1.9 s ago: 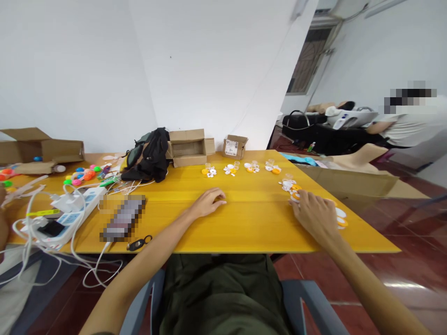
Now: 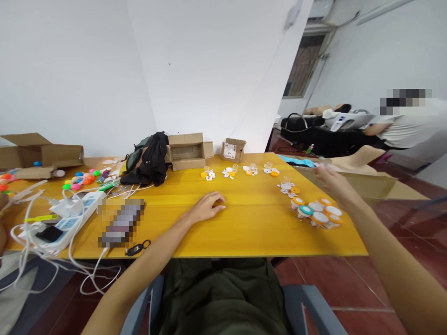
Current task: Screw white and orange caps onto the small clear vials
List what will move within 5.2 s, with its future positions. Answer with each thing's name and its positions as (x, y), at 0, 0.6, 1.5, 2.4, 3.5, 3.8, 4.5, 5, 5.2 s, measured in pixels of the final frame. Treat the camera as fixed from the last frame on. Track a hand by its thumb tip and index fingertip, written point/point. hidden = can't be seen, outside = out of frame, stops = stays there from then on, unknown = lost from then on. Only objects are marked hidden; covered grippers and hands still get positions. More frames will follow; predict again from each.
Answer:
bunch of capped vials: (316, 212) (316, 212) (316, 212) (316, 212) (316, 212) (316, 212) (316, 212) (311, 207) (306, 203)
left hand: (224, 207)/(224, 207) (224, 206)/(225, 206) (224, 205)/(224, 207) (195, 178)/(194, 183) (183, 172)/(184, 180) (179, 170)/(180, 178) (198, 181)/(195, 185) (201, 191)/(199, 193) (201, 191)/(200, 195)
right hand: (315, 164)/(307, 172) (266, 169)/(271, 173) unknown

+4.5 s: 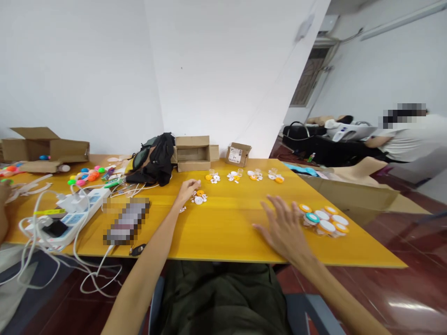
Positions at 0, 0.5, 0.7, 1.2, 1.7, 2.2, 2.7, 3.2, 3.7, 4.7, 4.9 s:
bunch of capped vials: (324, 221) (316, 214) (311, 210) (309, 205) stops
orange cap: (200, 193) (200, 193) (200, 193) (200, 193) (200, 193) (200, 193) (199, 196) (202, 195) (203, 197) (207, 197) (216, 200)
white cap: (198, 200) (198, 200) (198, 200) (198, 200) (198, 200) (200, 205) (214, 205) (218, 204) (221, 200) hidden hidden
left hand: (202, 182)/(199, 187) (205, 193)/(203, 194) (205, 192)/(204, 196) (201, 188)/(199, 191) (194, 195)/(192, 196) (188, 190)/(190, 192) (202, 195)/(203, 196) (203, 195)/(203, 201) (207, 199)/(206, 202) (205, 201)/(206, 199) (213, 205)/(215, 200)
right hand: (255, 222)/(257, 203) (295, 210)/(301, 203) (293, 207)/(296, 202) (272, 195)/(277, 182) (198, 204)/(194, 200) (200, 208)/(198, 209) (214, 208)/(212, 211) (218, 206)/(216, 207) (220, 202)/(218, 200) (216, 206)/(214, 206) (221, 202)/(218, 202)

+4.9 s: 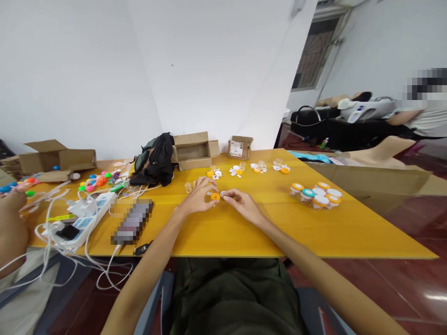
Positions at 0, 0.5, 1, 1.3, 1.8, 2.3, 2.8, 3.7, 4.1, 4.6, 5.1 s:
orange cap: (215, 196) (224, 197) (226, 199) (228, 198) (220, 199) (217, 204) stops
small white perforated insert: (184, 208) (184, 208) (184, 208) (184, 208) (184, 208) (184, 208) (184, 208) (184, 208) (184, 208) (198, 201) (210, 194)
left hand: (215, 201)/(218, 196) (220, 207)/(223, 196) (214, 207)/(213, 207) (218, 208)/(216, 209) (218, 205)/(219, 198) (217, 208)/(217, 205) (217, 209)/(221, 206) (214, 204)/(219, 197) (195, 177)/(197, 176) (191, 177)/(194, 177) (196, 195)/(201, 196)
right hand: (223, 198)/(221, 198) (222, 198)/(225, 202) (230, 202)/(228, 202) (230, 199)/(228, 200) (219, 197)/(221, 206) (222, 200)/(226, 210) (221, 207)/(221, 210) (225, 204)/(223, 207) (209, 204)/(206, 207) (194, 202)/(193, 204) (215, 196)/(211, 198)

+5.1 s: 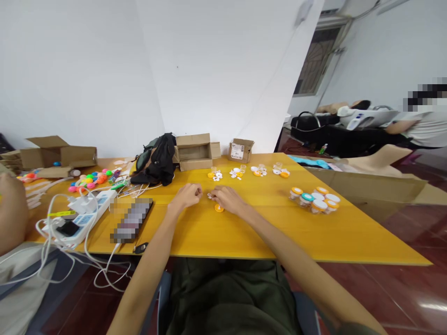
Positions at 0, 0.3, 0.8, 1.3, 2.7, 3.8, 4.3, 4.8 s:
left hand: (197, 196)/(201, 197) (195, 200)/(199, 200) (193, 195)/(198, 199) (195, 183)/(199, 186) (216, 207)/(218, 207) (223, 214)/(221, 210) stops
right hand: (215, 197)/(211, 200) (217, 196)/(214, 198) (207, 199)/(204, 202) (195, 204)/(193, 204) (228, 207)/(225, 211) (224, 207)/(221, 211) stops

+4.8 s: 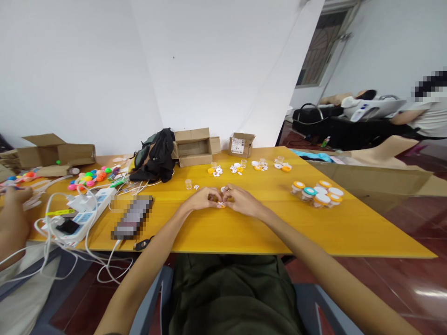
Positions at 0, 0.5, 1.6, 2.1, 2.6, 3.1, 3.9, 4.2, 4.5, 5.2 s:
right hand: (223, 204)/(222, 206) (224, 203)/(223, 206) (225, 201)/(222, 205) (232, 198)/(227, 200) (230, 197)/(224, 197) (229, 197)/(226, 200) (227, 201)/(222, 204) (230, 198)/(225, 202) stops

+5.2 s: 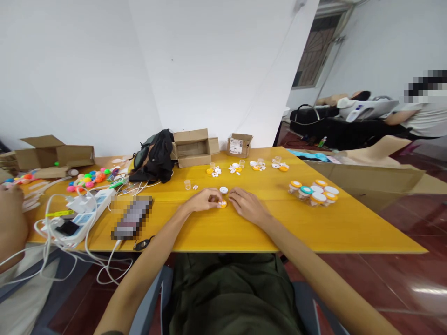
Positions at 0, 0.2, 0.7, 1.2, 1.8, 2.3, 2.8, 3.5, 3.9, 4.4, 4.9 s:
right hand: (230, 199)/(226, 201) (230, 198)/(227, 201) (231, 197)/(227, 200) (231, 199)/(226, 201) (231, 198)/(227, 200) (232, 196)/(227, 199) (230, 197)/(225, 200) (226, 203)/(223, 206) stops

